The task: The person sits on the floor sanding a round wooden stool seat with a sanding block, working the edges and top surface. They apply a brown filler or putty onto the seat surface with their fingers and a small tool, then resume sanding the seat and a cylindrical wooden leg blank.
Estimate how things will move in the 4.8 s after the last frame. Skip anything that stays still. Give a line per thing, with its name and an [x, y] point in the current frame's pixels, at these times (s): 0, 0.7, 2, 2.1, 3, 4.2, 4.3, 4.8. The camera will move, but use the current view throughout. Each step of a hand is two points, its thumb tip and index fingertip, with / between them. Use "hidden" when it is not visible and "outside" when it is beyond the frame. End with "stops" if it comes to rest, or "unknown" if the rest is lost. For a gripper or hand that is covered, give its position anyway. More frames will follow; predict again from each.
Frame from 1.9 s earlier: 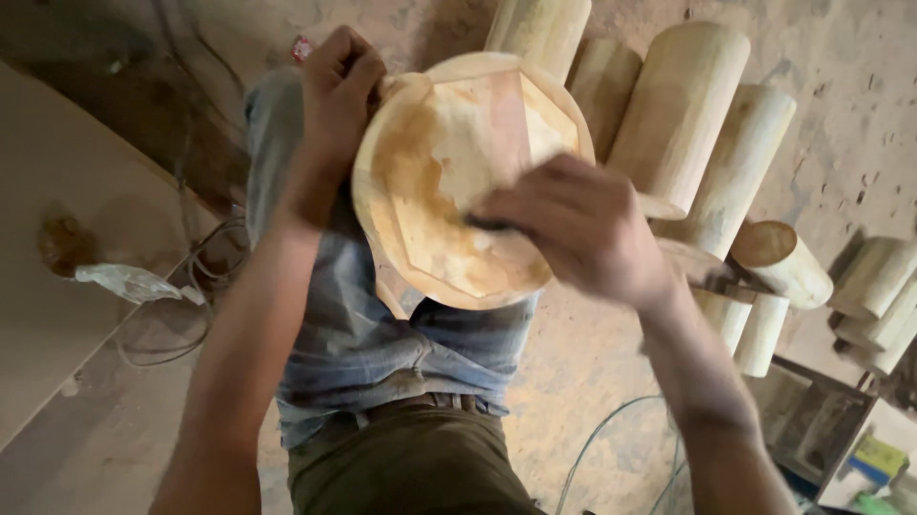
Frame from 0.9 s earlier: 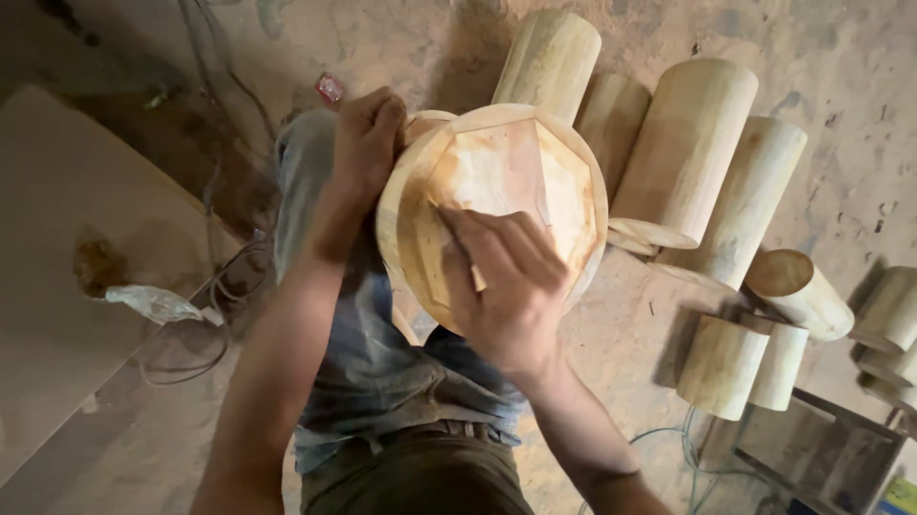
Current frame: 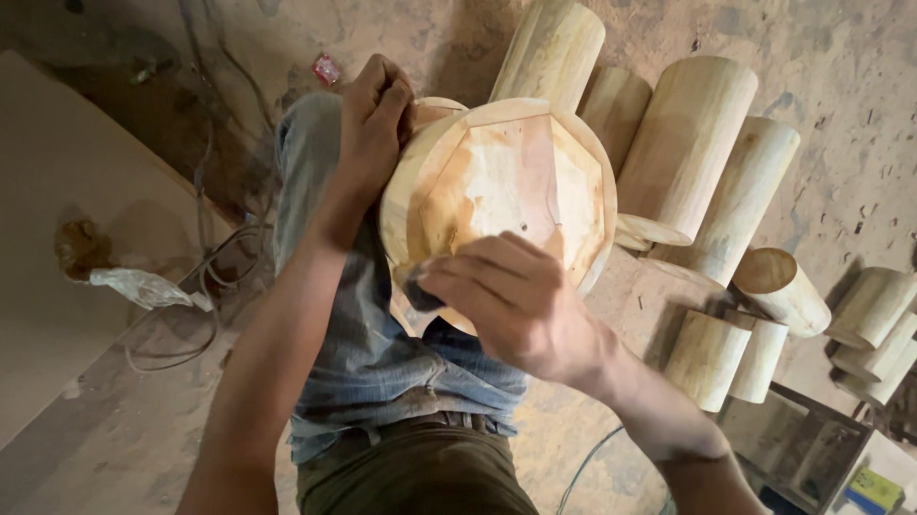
wooden cylinder with octagonal end inserts: [497, 212] [484, 206] [424, 223] [429, 224] [453, 221] [451, 207] [442, 203] [362, 158]
small dark putty scraper: [420, 290] [447, 273] [583, 223] [521, 237] [435, 263] [597, 161] [590, 162] [577, 92]
left hand: [405, 78]/[405, 92] [397, 83]/[386, 117] [297, 141]/[294, 146] [300, 141]/[295, 142] [284, 122]/[298, 114] [361, 161]/[378, 138] [363, 147]/[378, 130] [311, 103]/[337, 87]
right hand: [451, 285]/[435, 276] [469, 262]/[457, 262] [600, 228]/[601, 223] [551, 252]/[548, 243] [462, 282]/[455, 264] [611, 173]/[589, 172] [597, 171]/[578, 157] [584, 116]/[574, 102]

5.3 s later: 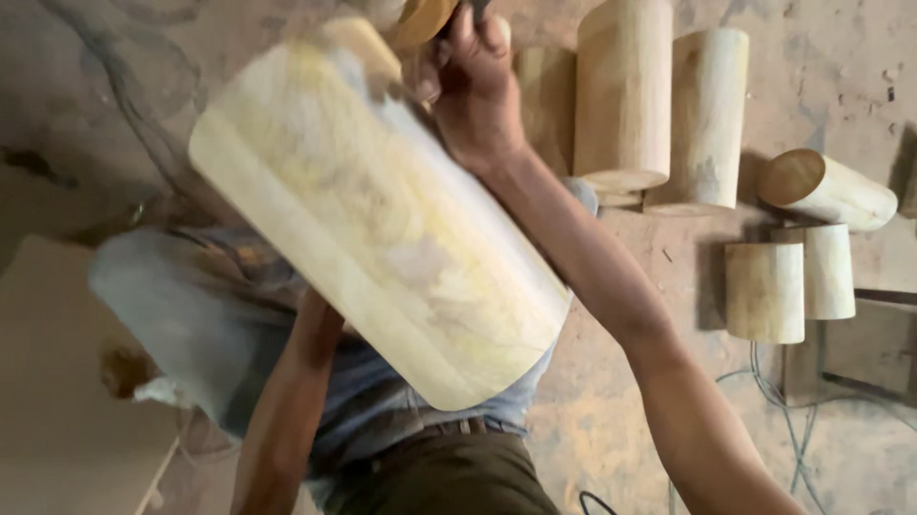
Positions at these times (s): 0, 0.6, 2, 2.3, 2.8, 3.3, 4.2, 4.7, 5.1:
wooden cylinder with octagonal end inserts: [380, 215] [386, 260] [357, 204] [385, 204] [371, 204] stops
small dark putty scraper: [437, 14] [458, 110] [488, 132] [548, 170] [525, 257] [488, 232] [475, 230] [537, 253] [504, 224]
left hand: [321, 211]/[354, 199] [308, 268]/[354, 253] [281, 214]/[282, 186] [273, 179]/[280, 160] [344, 136]/[337, 151] [372, 146]/[360, 148] [387, 144]/[376, 141] [384, 145]/[371, 142] [374, 141]/[362, 143]
right hand: [459, 21]/[444, 28] [473, 116]/[455, 109] [501, 143]/[473, 123] [564, 182]/[551, 164] [543, 262]/[538, 244] [510, 250]/[500, 230] [490, 239]/[483, 233] [547, 248]/[542, 243] [526, 240]/[522, 230]

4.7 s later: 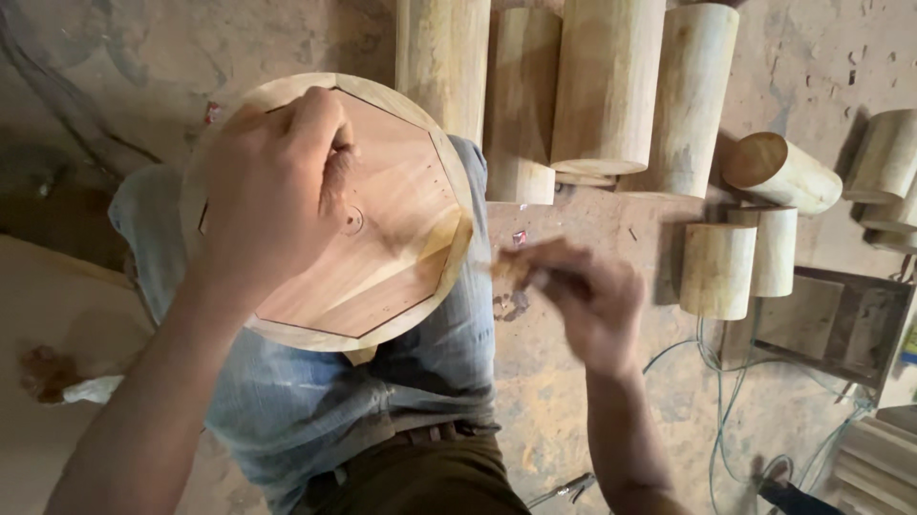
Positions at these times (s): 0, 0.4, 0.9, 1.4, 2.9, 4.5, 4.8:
small dark putty scraper: [519, 270] [481, 224] [453, 271] [438, 310] [390, 369] [479, 308] [459, 290]
left hand: [348, 148]/[332, 148] [337, 141]/[321, 147] [346, 134]/[326, 140] [346, 134]/[333, 136] [346, 119]/[304, 147] [314, 82]/[313, 96] [310, 83]/[325, 100]
right hand: [529, 265]/[524, 261] [503, 243]/[500, 232] [489, 292]/[466, 281] [462, 333]/[442, 320] [434, 372]/[411, 368] [505, 308]/[493, 304] [457, 316]/[458, 305]

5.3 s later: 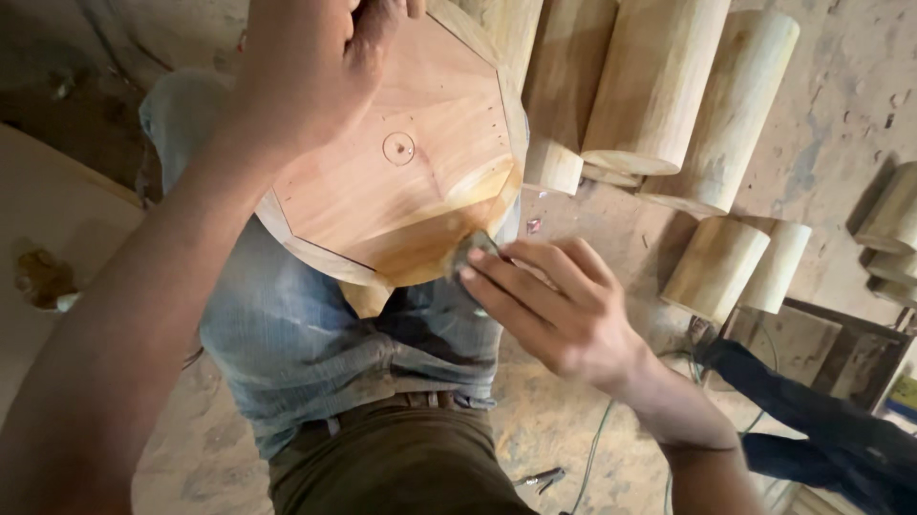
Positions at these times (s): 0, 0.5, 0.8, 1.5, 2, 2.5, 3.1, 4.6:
wooden cylinder with octagonal end inserts: [387, 140] [382, 143] [385, 142] [380, 141] [366, 145] [367, 145] [373, 136] [388, 138]
small dark putty scraper: [471, 257] [469, 255] [497, 222] [389, 338] [580, 77] [572, 108] [530, 251] [480, 251]
left hand: outside/[381, 22] outside/[379, 23] outside/[388, 17] outside [227, 49]/[282, 49] [182, 124]/[200, 92] [157, 137]/[181, 118] [463, 90]/[456, 68]
right hand: [486, 297]/[471, 276] [470, 273]/[464, 261] [506, 237]/[509, 230] [432, 336]/[423, 345] [598, 92]/[572, 76] [586, 138]/[574, 114] [541, 274]/[547, 248] [489, 258]/[469, 236]

